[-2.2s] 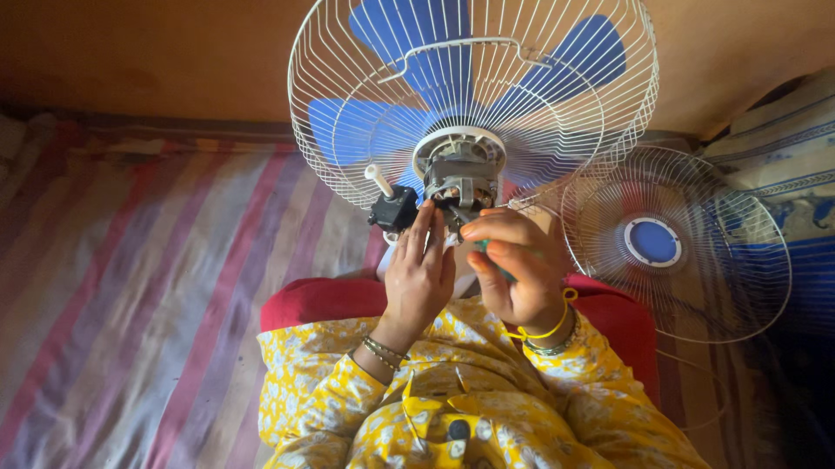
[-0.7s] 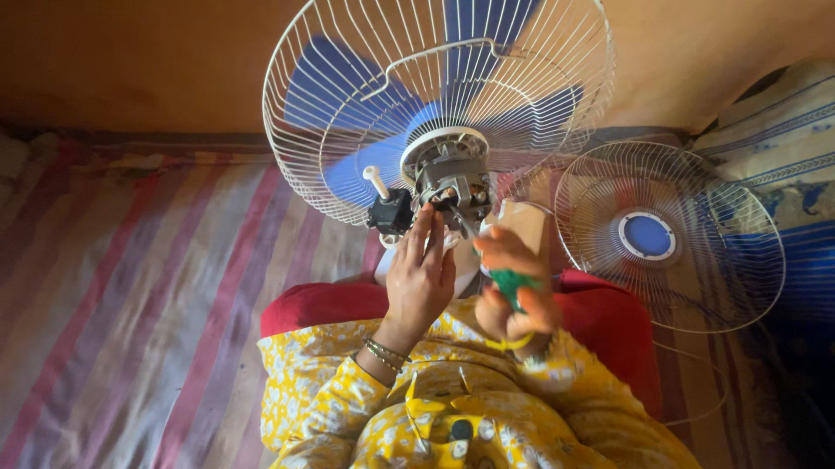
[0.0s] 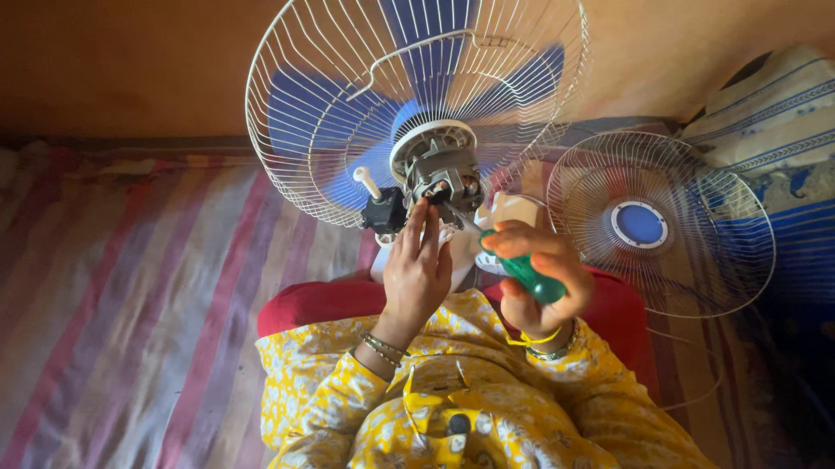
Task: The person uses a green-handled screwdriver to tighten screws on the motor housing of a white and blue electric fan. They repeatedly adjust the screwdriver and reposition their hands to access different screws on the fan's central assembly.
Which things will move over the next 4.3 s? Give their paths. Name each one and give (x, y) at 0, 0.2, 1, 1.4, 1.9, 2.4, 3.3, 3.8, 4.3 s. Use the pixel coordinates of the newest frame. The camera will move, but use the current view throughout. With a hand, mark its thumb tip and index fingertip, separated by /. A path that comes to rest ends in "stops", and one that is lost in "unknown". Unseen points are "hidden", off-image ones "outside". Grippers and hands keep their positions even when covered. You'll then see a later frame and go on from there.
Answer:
green-handled screwdriver: (502, 253) (511, 246) (460, 270) (489, 233) (500, 233) (458, 270) (451, 276) (487, 240) (455, 271)
right hand: (505, 289)/(544, 258) (517, 279)/(558, 246) (444, 317)/(461, 321) (486, 247)/(518, 225) (511, 259)/(548, 235) (446, 315)/(465, 311) (433, 322)/(450, 320) (484, 263)/(518, 239) (439, 310)/(456, 304)

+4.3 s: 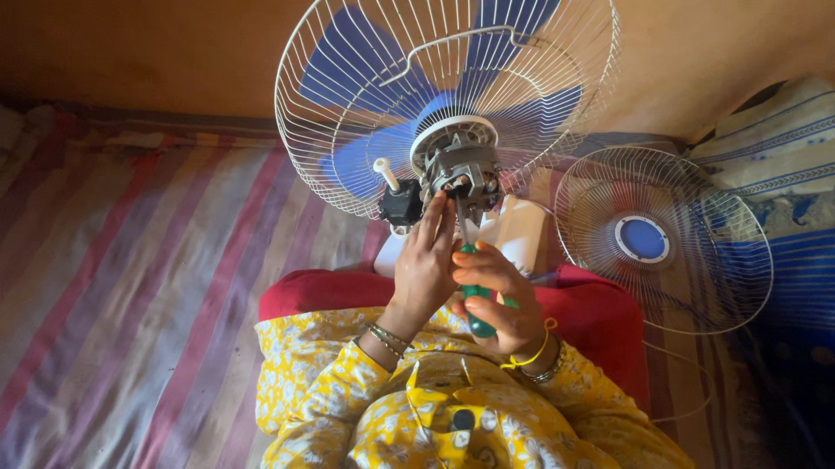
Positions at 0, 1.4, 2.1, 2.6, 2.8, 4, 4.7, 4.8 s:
green-handled screwdriver: (471, 267) (524, 277) (497, 278) (551, 264) (546, 262) (564, 240) (571, 249) (576, 248)
white and blue electric fan: (454, 132) (484, 144) (477, 143) stops
left hand: (458, 243)/(449, 201) (442, 240)/(425, 188) (435, 220)/(431, 216) (428, 224)/(425, 211) (429, 224)/(424, 210) (415, 221)/(428, 222) (406, 218)/(415, 219) (398, 216)/(388, 203)
right hand: (452, 305)/(472, 299) (518, 310)/(562, 295) (490, 309)/(527, 307) (587, 307)/(624, 289) (579, 303)/(617, 285) (646, 260)/(649, 237) (648, 281)/(662, 253) (649, 284)/(669, 259)

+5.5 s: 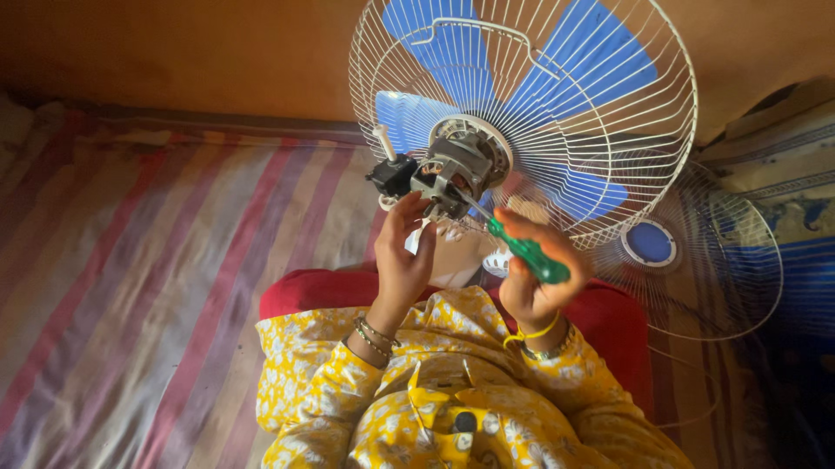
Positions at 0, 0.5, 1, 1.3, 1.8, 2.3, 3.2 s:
green-handled screwdriver: (509, 237) (549, 209) (546, 246) (529, 223) (523, 230) (531, 198) (589, 227)
white and blue electric fan: (476, 141) (466, 136) (453, 135) stops
left hand: (433, 225)/(417, 193) (445, 235)/(442, 214) (467, 252)/(468, 236) (458, 247)/(460, 232) (460, 252)/(463, 236) (466, 254)/(470, 237) (466, 245)/(459, 225)
right hand: (515, 260)/(550, 240) (577, 225)/(612, 198) (576, 277)/(622, 253) (547, 251)/(592, 224) (536, 258)/(583, 228) (539, 195)/(584, 177) (671, 223)/(678, 210)

